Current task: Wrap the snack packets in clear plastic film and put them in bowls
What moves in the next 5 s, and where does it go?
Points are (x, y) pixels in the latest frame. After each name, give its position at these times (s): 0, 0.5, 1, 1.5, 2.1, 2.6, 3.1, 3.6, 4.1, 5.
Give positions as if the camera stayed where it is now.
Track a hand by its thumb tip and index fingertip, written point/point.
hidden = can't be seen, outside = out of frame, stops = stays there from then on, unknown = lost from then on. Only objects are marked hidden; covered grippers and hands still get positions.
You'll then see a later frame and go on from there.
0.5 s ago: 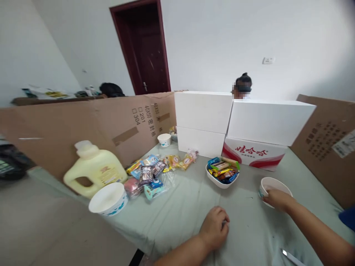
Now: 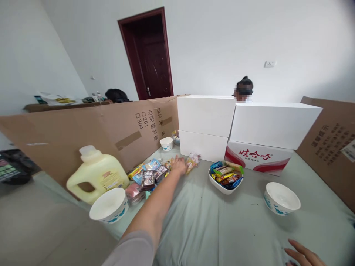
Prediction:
clear plastic film: (190, 164) (211, 193) (229, 243) (232, 242) (231, 244) (247, 247) (243, 251) outside (226, 252) (234, 254)
yellow snack packet: (189, 165) (211, 196) (230, 248) (232, 246) (238, 247) (240, 249) (239, 249) (246, 254) (226, 172) (232, 172)
left hand: (190, 164)/(190, 162) (204, 202)/(212, 194) (220, 262)/(229, 265) (222, 253)/(223, 231) (197, 232)/(198, 232) (225, 251)/(231, 245) outside (240, 265)/(250, 245) (225, 178)/(222, 170) outside/(215, 252)

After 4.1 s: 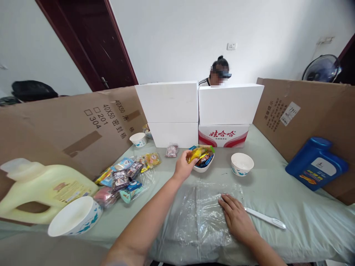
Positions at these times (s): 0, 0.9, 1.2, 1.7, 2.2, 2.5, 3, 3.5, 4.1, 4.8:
clear plastic film: (204, 216) (208, 215) (209, 221) (207, 212) (209, 214) (209, 215) (207, 214) (202, 215) (208, 216) (210, 209)
left hand: (196, 159)/(193, 153) (186, 237)/(191, 218) (176, 245)/(182, 249) (179, 202)/(181, 203) (179, 207)/(182, 205) (184, 206)/(188, 199) (220, 234)/(218, 205) (186, 237)/(187, 207) (175, 229)/(181, 234) (184, 197)/(184, 199)
right hand: (226, 210)/(218, 200) (230, 244)/(224, 220) (241, 251)/(236, 253) (235, 210)/(234, 204) (237, 208)/(235, 198) (235, 209)/(233, 199) (227, 210)/(226, 197) (218, 225)/(216, 203) (244, 238)/(239, 240) (236, 206)/(236, 210)

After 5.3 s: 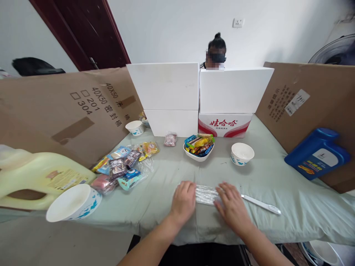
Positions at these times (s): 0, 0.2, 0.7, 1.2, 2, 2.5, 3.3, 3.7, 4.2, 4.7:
clear plastic film: (206, 195) (204, 196) (216, 211) (217, 205) (218, 199) (220, 200) (216, 194) (214, 194) (218, 194) (213, 193)
left hand: (193, 189)/(195, 185) (204, 204)/(202, 186) (212, 211)/(211, 199) (209, 221)/(221, 211) (213, 191)/(216, 193) (216, 200)/(219, 193) (212, 202)/(219, 184) (209, 195)/(217, 184) (212, 195)/(214, 189) (200, 184)/(203, 181)
right hand: (217, 201)/(217, 188) (204, 214)/(206, 189) (245, 237)/(234, 227) (227, 208)/(223, 212) (220, 196)/(217, 186) (218, 235)/(213, 214) (223, 202)/(218, 203) (216, 187)/(215, 188) (227, 184)/(226, 181) (210, 211)/(207, 192)

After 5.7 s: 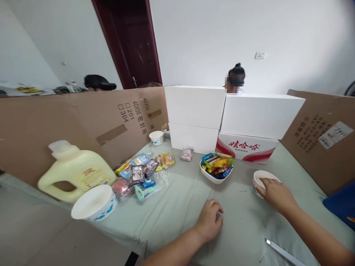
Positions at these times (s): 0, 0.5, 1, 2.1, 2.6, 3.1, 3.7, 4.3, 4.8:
clear plastic film: (187, 154) (189, 153) (188, 165) (222, 226) (220, 224) (214, 224) (215, 224) (216, 236) (201, 229)
red-brown snack packet: (187, 155) (189, 154) (188, 166) (222, 227) (222, 229) (218, 223) (215, 221) (220, 223) (201, 154)
white utility knife: (285, 253) (285, 253) (285, 253) (269, 244) (300, 265) stops
left hand: (219, 217)/(223, 213) (189, 151)/(189, 143) (189, 172)/(192, 166) (216, 231)/(210, 210) (202, 218)/(200, 221) (217, 244)/(220, 240) (209, 229)/(213, 234) (220, 237)/(223, 215) (205, 155)/(201, 153)

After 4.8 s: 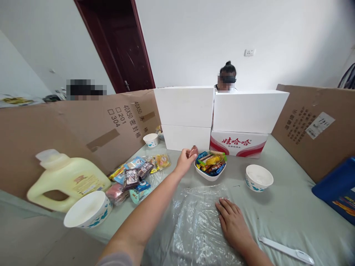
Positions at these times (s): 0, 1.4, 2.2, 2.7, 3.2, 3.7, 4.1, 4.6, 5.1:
clear plastic film: (197, 225) (213, 233) (205, 218) (214, 224) (206, 223) (207, 227) (213, 224) (213, 219) (214, 218)
red-brown snack packet: (193, 152) (213, 154) stops
left hand: (197, 154)/(193, 152) (176, 255)/(183, 262) (180, 200)/(180, 190) (213, 241)/(218, 215) (198, 240)/(198, 207) (175, 246)/(182, 246) (177, 220)/(181, 222) (186, 204)/(187, 207) (195, 209)/(199, 205)
right hand: (221, 215)/(215, 204) outside (231, 213)/(230, 206) (236, 210)/(234, 206) (214, 235)/(214, 210) outside/(225, 242) (245, 245)/(242, 246) (242, 220)/(244, 225) (228, 220)/(227, 211)

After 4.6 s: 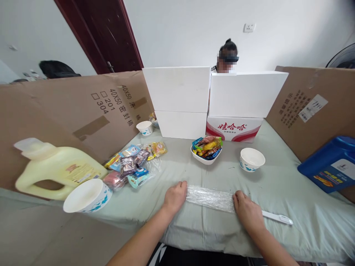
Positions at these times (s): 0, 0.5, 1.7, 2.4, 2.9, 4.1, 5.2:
clear plastic film: (210, 198) (210, 197) (224, 214) (217, 202) (218, 202) (222, 217) (224, 204)
left hand: (184, 187)/(185, 189) (193, 190)/(196, 187) (225, 235)/(227, 216) (209, 203)/(213, 199) (215, 201)/(218, 195) (216, 203)/(218, 196) (217, 208)/(217, 206)
right hand: (236, 197)/(236, 200) (223, 198)/(222, 190) (244, 259)/(235, 259) (216, 189)/(216, 191) (218, 189)/(217, 183) (228, 237)/(217, 231) (234, 196)/(230, 188)

